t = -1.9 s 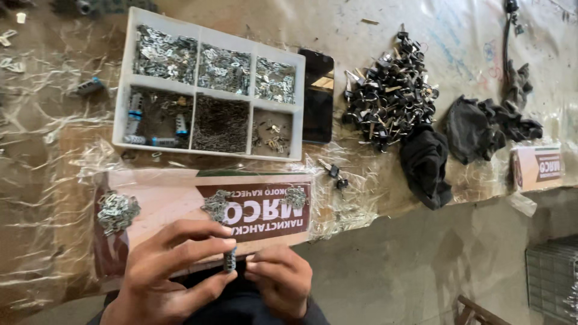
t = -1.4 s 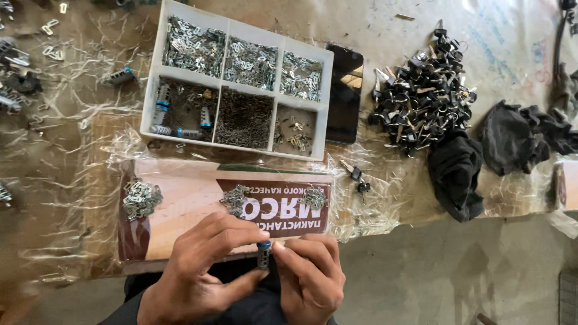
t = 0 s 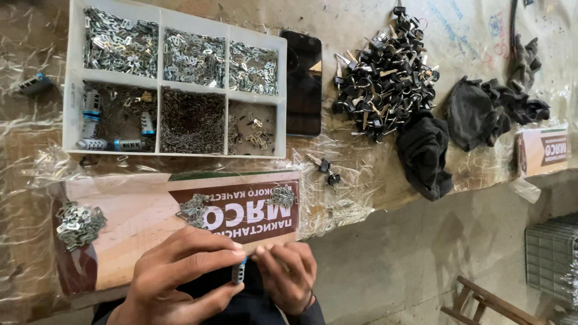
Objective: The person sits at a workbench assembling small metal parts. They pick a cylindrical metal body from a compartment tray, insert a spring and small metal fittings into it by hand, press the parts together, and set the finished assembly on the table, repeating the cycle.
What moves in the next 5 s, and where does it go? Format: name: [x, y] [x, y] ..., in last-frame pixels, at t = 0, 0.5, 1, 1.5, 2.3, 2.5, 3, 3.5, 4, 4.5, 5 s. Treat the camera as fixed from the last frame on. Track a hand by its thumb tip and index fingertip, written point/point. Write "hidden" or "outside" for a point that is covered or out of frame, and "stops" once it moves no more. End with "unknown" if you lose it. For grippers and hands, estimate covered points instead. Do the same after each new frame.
grey slotted lock cylinder with blue end: [238, 270] [242, 274] [239, 272] [238, 271] [179, 261] [204, 266] [220, 273] [219, 269] [65, 282] [156, 276] [197, 274]
left hand: [233, 287]/[237, 251] [232, 292]/[238, 255] [233, 284]/[239, 254] [232, 284]/[235, 253] [180, 274]/[168, 241] [204, 282]/[197, 251] [216, 288]/[216, 255] [218, 281]/[216, 252] [83, 294]/[35, 266] [161, 285]/[140, 254] [197, 293]/[190, 256]
right hand: [253, 254]/[259, 243] [257, 271]/[261, 267] [252, 267]/[257, 259] [253, 265]/[259, 260] [213, 269]/[218, 244] [236, 267]/[237, 268] [237, 267]/[254, 256] [243, 258]/[247, 246] [112, 253]/[115, 205] [193, 290]/[192, 279] [208, 277]/[225, 269]

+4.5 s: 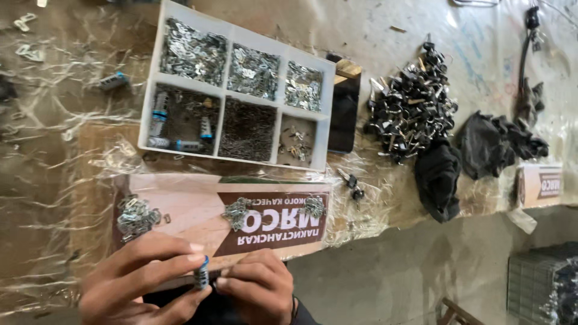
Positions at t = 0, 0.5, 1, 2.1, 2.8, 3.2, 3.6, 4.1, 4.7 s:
grey slotted lock cylinder with blue end: [201, 273] [239, 274] [244, 273] [259, 280] [265, 290] [259, 282] [261, 280] [181, 266] [205, 269]
left hand: [202, 281]/[191, 250] [235, 292]/[236, 256] [240, 283]/[241, 257] [253, 294]/[260, 261] [257, 310]/[264, 272] [252, 299]/[257, 265] [253, 290]/[260, 265] [183, 277]/[170, 245] [204, 280]/[195, 253]
right hand: [223, 289]/[224, 278] [244, 278]/[264, 272] [250, 273]/[254, 255] [257, 262]/[297, 215] [263, 309]/[265, 299] [283, 284]/[292, 278] [263, 283]/[275, 278] [208, 265]/[210, 246] [228, 279]/[230, 272]

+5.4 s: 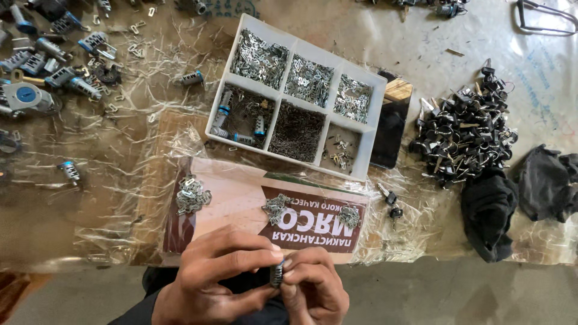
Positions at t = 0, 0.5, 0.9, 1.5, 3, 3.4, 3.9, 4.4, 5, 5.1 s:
grey slotted lock cylinder with blue end: [276, 274] [285, 270] [285, 252] [281, 240] hidden hidden hidden hidden hidden hidden
pair of black-headed keys: [393, 203] [393, 203] [393, 203] [331, 255] hidden hidden hidden hidden hidden hidden
pair of black-headed keys: hidden hidden hidden hidden hidden hidden [454, 190] [391, 211] stops
left hand: [272, 286]/[275, 254] [278, 281]/[287, 254] [266, 259]/[282, 245] [274, 247]/[280, 232] [241, 231]/[237, 209] [243, 234]/[238, 211] [234, 178]/[241, 161] [224, 106]/[225, 102] [251, 181]/[273, 137] [290, 217]/[323, 179]
right hand: [286, 280]/[291, 275] [292, 274]/[303, 250] [359, 227]/[372, 222] [326, 261]/[335, 244] [382, 143]/[389, 118] [424, 113]/[435, 106] [476, 190]/[469, 182] [373, 203]/[379, 196] [360, 237]/[378, 215] [327, 234]/[343, 200]

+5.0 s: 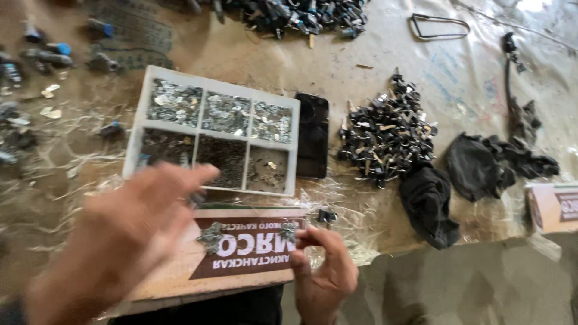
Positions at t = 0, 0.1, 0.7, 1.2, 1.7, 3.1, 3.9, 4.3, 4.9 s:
grey slotted lock cylinder with blue end: hidden hidden [231, 228] [202, 155] [204, 162] [207, 168] [207, 171] [211, 171] [207, 167]
left hand: [185, 216]/[201, 170] [219, 244]/[233, 202] [231, 241]/[233, 207] [205, 175]/[201, 142] [213, 178]/[201, 149] [218, 183]/[207, 155] [216, 184]/[208, 157] [221, 188]/[210, 159] [215, 184]/[207, 153]
right hand: [296, 248]/[313, 224] [262, 252]/[277, 217] [241, 239]/[246, 218] [221, 151]/[221, 145] [231, 167]/[231, 167] [231, 168]/[230, 170] [228, 175]/[230, 172] [239, 173]/[236, 173] [227, 158]/[226, 149]

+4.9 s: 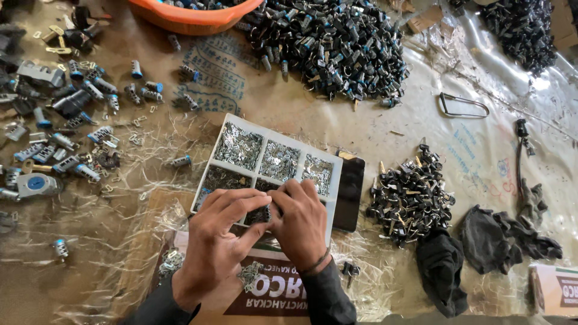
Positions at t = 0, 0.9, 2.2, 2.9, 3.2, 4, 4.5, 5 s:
right hand: [272, 200]/[272, 192] [276, 209]/[276, 213] [280, 211]/[279, 210] [274, 218]/[275, 213] [280, 216]/[277, 216] [277, 200]/[279, 194] [275, 214]/[276, 207] [273, 218]/[274, 209]

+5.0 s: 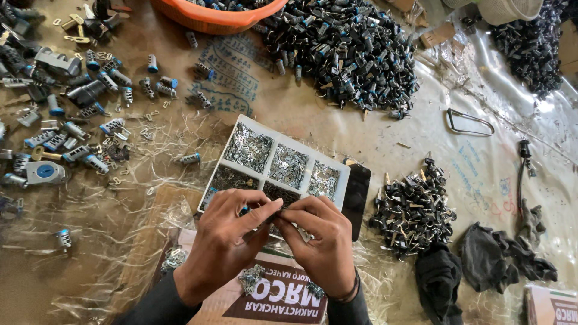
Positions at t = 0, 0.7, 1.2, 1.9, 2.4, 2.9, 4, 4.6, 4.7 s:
grey slotted lock cylinder with blue end: [275, 215] [275, 215] [276, 217] [272, 215] [269, 213] [269, 212] [272, 218] [270, 226] [270, 232]
left hand: [266, 226]/[278, 202] [269, 224]/[277, 201] [271, 226]/[279, 204] [269, 229]/[283, 209] [266, 225]/[269, 197] [266, 224]/[269, 196] [271, 230]/[273, 201] [266, 242]/[271, 214] [268, 248]/[273, 221]
right hand: [279, 223]/[281, 213] [280, 223]/[283, 215] [281, 225]/[282, 216] [285, 226]/[286, 222] [275, 210]/[275, 203] [280, 202]/[284, 198] [278, 222]/[280, 215] [276, 234]/[282, 213] [273, 242]/[278, 216]

